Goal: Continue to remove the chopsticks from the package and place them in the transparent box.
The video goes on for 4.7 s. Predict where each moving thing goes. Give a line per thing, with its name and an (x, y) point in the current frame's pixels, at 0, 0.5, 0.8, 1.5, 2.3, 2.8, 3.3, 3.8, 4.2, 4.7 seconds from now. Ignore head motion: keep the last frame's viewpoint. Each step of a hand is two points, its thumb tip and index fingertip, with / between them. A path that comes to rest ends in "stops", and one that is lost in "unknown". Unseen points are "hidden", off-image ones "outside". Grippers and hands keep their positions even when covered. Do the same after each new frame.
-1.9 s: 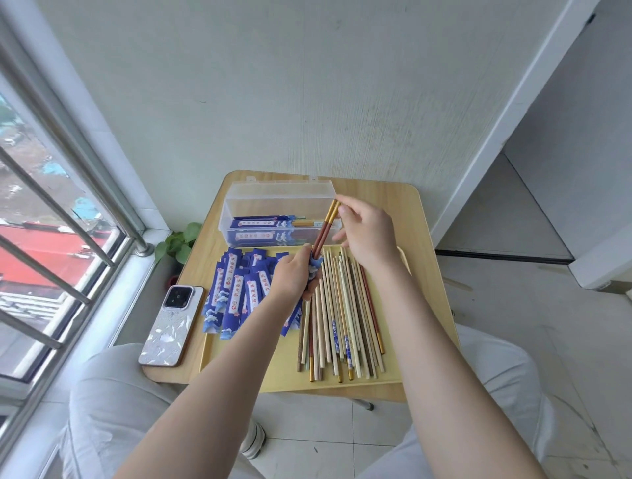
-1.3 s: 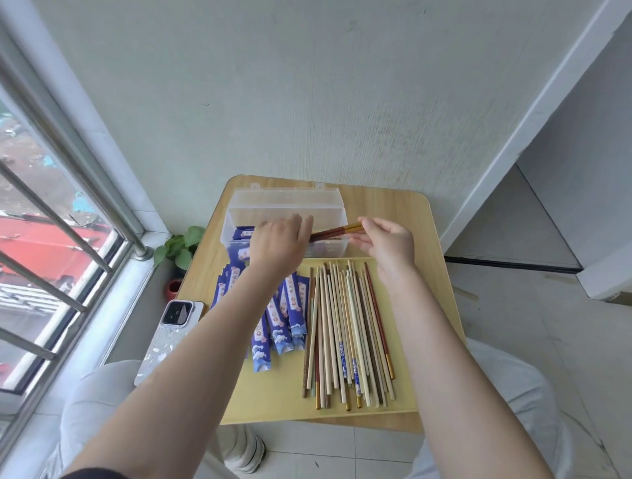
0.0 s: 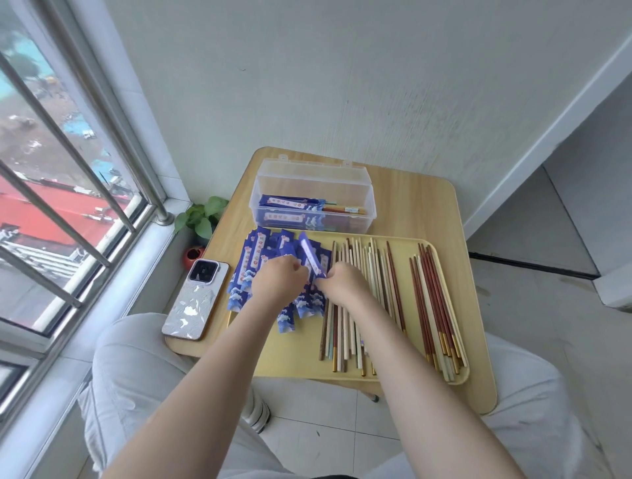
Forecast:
blue paper chopstick sleeve: (312, 257) (331, 255) (336, 251) (359, 271) (340, 302) (338, 304) (346, 301) (357, 304) (369, 308) (354, 307)
red gold-tipped chopstick: (396, 286) (396, 286) (396, 286) (396, 286) (417, 272) (460, 218) (427, 234) (393, 267) (400, 267) (389, 264)
red gold-tipped chopstick: (421, 308) (421, 308) (421, 308) hidden hidden hidden hidden (426, 306) (418, 303) (417, 273)
left hand: (294, 269)/(292, 280) (326, 244)/(337, 245) (325, 244)/(335, 242) (374, 271)/(365, 267) (343, 261)/(359, 288) (348, 266)/(361, 286) (357, 264)/(370, 286) (363, 271)/(371, 278) (376, 279)/(373, 282) (359, 272)/(362, 276)
right hand: (319, 280)/(326, 287) (337, 278)/(355, 277) (355, 270)/(366, 259) (402, 271)/(402, 261) (401, 280)/(406, 279) (429, 212)/(415, 220) (397, 227)/(387, 241) (428, 299)/(432, 292) (415, 302)/(417, 299) (418, 260)/(406, 252)

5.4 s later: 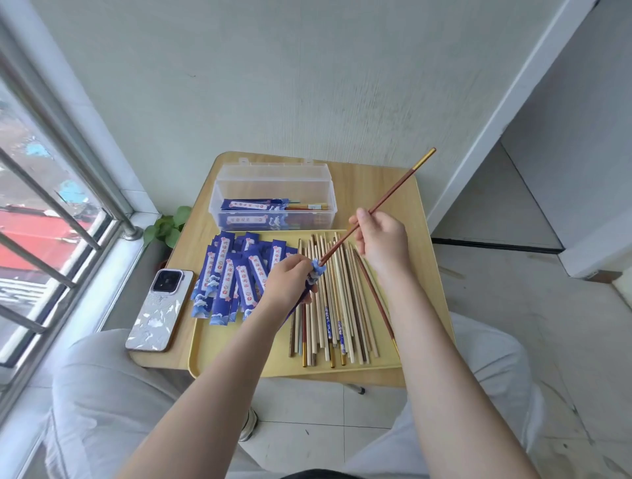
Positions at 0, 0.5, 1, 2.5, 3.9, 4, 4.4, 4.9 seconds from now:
blue paper chopstick sleeve: (305, 287) (305, 286) (300, 281) (255, 204) stops
red gold-tipped chopstick: (376, 206) (354, 221) (314, 252) hidden hidden hidden hidden hidden
blue paper chopstick sleeve: hidden hidden hidden (288, 273) (300, 289) (303, 298) (300, 309) (300, 307)
red gold-tipped chopstick: hidden hidden hidden hidden hidden hidden (371, 312) (357, 262)
left hand: (306, 266)/(316, 270) (306, 266)/(314, 276) (299, 262)/(304, 271) (271, 230)/(267, 208) (314, 272)/(314, 269) (323, 275)/(319, 276) (320, 271)/(319, 285) (306, 269)/(319, 288)
right hand: (363, 212)/(352, 225) (341, 214)/(357, 197) (363, 193)/(351, 188) (305, 211)/(303, 211) (369, 280)/(372, 281) (372, 288)/(377, 285) (369, 288)/(383, 267) (357, 230)/(361, 211)

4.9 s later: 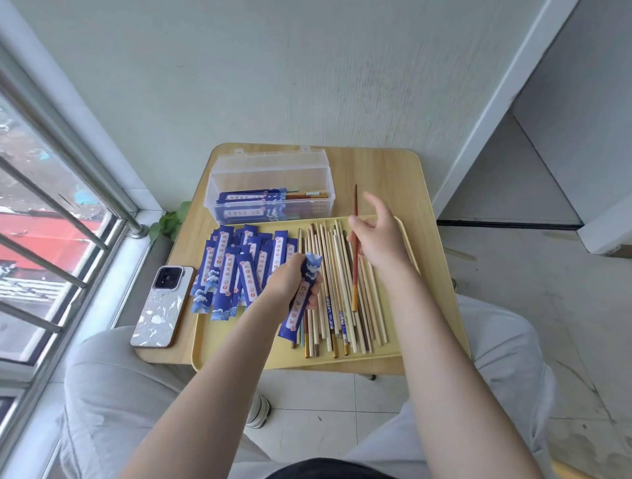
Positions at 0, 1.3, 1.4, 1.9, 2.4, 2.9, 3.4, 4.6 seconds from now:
blue paper chopstick sleeve: (300, 297) (283, 285) (280, 292) (277, 309) (287, 304) (293, 301) (295, 302) (291, 294)
red gold-tipped chopstick: (355, 249) (286, 235) (281, 244) (285, 260) (297, 257) (303, 255) (303, 256) (306, 244)
red gold-tipped chopstick: hidden (286, 301) (286, 301) (286, 301) (286, 301) (286, 301) (317, 290) (333, 182)
left hand: (303, 259)/(317, 278) (271, 235)/(298, 260) (278, 248)/(288, 261) (284, 266)/(287, 272) (296, 266)/(298, 268) (303, 265)/(306, 266) (303, 267)/(306, 268) (314, 260)/(309, 264)
right hand: (354, 216)/(358, 196) (309, 239)/(309, 250) (305, 269)/(307, 275) (296, 282)/(312, 264) (308, 278)/(320, 265) (333, 277)/(333, 267) (322, 272)/(330, 266) (344, 185)/(331, 197)

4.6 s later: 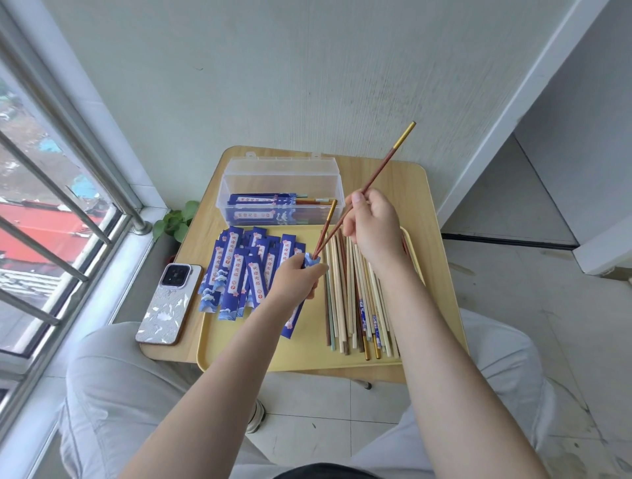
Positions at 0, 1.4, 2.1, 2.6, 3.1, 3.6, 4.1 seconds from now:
blue paper chopstick sleeve: (299, 298) (271, 212) (262, 198) stops
red gold-tipped chopstick: (317, 250) (310, 203) (288, 198) hidden hidden hidden hidden
red gold-tipped chopstick: (363, 191) (312, 205) (288, 201) hidden hidden hidden hidden
blue paper chopstick sleeve: (284, 258) (284, 258) (284, 258) (291, 275) (318, 267) (336, 278) (327, 285)
left hand: (324, 266)/(319, 269) (300, 212)/(289, 201) (273, 228)/(266, 206) (267, 281)/(272, 281) (272, 269)/(266, 261) (321, 245)/(326, 282) (328, 280)/(325, 285)
right hand: (360, 194)/(347, 205) (366, 188)/(356, 188) (338, 177)/(335, 173) (280, 303)/(301, 276) (336, 256)/(338, 257) (360, 266)/(357, 257) (353, 287)/(352, 285)

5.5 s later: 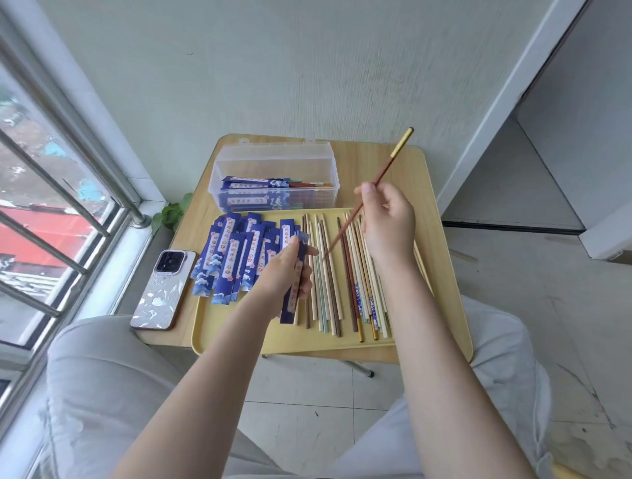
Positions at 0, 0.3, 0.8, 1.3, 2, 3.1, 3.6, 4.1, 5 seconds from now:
blue paper chopstick sleeve: (293, 279) (295, 288) (295, 299) (299, 288) (301, 278) (298, 280) (297, 279) (290, 297) (301, 275)
red gold-tipped chopstick: (368, 194) (384, 205) (390, 210) (364, 219) (332, 243) (310, 271) (309, 268) (307, 262) (316, 262)
red gold-tipped chopstick: (351, 278) (351, 278) (351, 278) (351, 278) (351, 278) (349, 280) (347, 281) (353, 239) (375, 205)
left hand: (298, 238)/(318, 259) (310, 251)/(321, 271) (325, 277)/(321, 279) (333, 274)/(321, 278) (329, 268)/(315, 272) (310, 272)/(306, 274) (311, 272)/(307, 272) (309, 271)/(306, 273) (326, 267)/(314, 274)
right hand: (369, 185)/(357, 197) (398, 190)/(380, 201) (406, 197)/(388, 205) (374, 206)/(359, 218) (336, 232)/(332, 244) (352, 278)/(350, 276) (354, 278)/(351, 276) (354, 233)/(346, 225) (372, 202)/(359, 214)

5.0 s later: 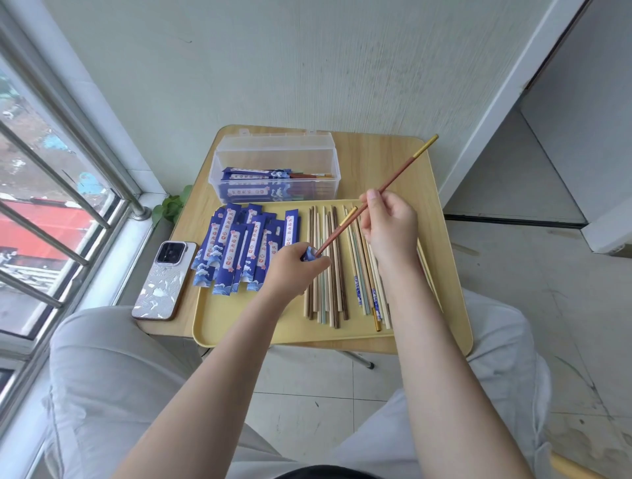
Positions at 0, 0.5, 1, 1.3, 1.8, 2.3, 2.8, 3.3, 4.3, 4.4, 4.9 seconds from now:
blue paper chopstick sleeve: (301, 267) (301, 220) (279, 173) (270, 159) (257, 171) stops
red gold-tipped chopstick: (316, 254) (316, 211) (296, 167) (295, 154) (287, 167) (288, 168) hidden hidden hidden hidden hidden
red gold-tipped chopstick: (376, 196) (339, 175) (294, 157) (293, 145) (284, 158) (285, 160) hidden hidden hidden hidden hidden
blue paper chopstick sleeve: (291, 234) (291, 234) (291, 234) (291, 234) (291, 234) (291, 234) (291, 234) (291, 235) (333, 257) (333, 262) (327, 259)
red gold-tipped chopstick: hidden hidden hidden hidden hidden hidden hidden hidden (407, 257) (406, 259) (379, 248)
left hand: (326, 259)/(314, 266) (327, 217)/(311, 224) (296, 172)/(286, 175) (278, 174)/(262, 146) (272, 168)/(265, 178) (265, 169)/(259, 171) (268, 203)/(261, 216) (261, 242)/(263, 251) (346, 246)/(339, 259) (348, 250)/(341, 263) (342, 249)/(337, 248)
right hand: (373, 193)/(360, 205) (349, 129)/(397, 98) (347, 127)/(333, 125) (355, 149)/(345, 146) (296, 160)/(304, 175) (299, 164)/(300, 164) (289, 177)/(295, 185) (295, 246)/(301, 255) (402, 246)/(410, 241) (404, 252)/(410, 243) (377, 236)/(381, 234)

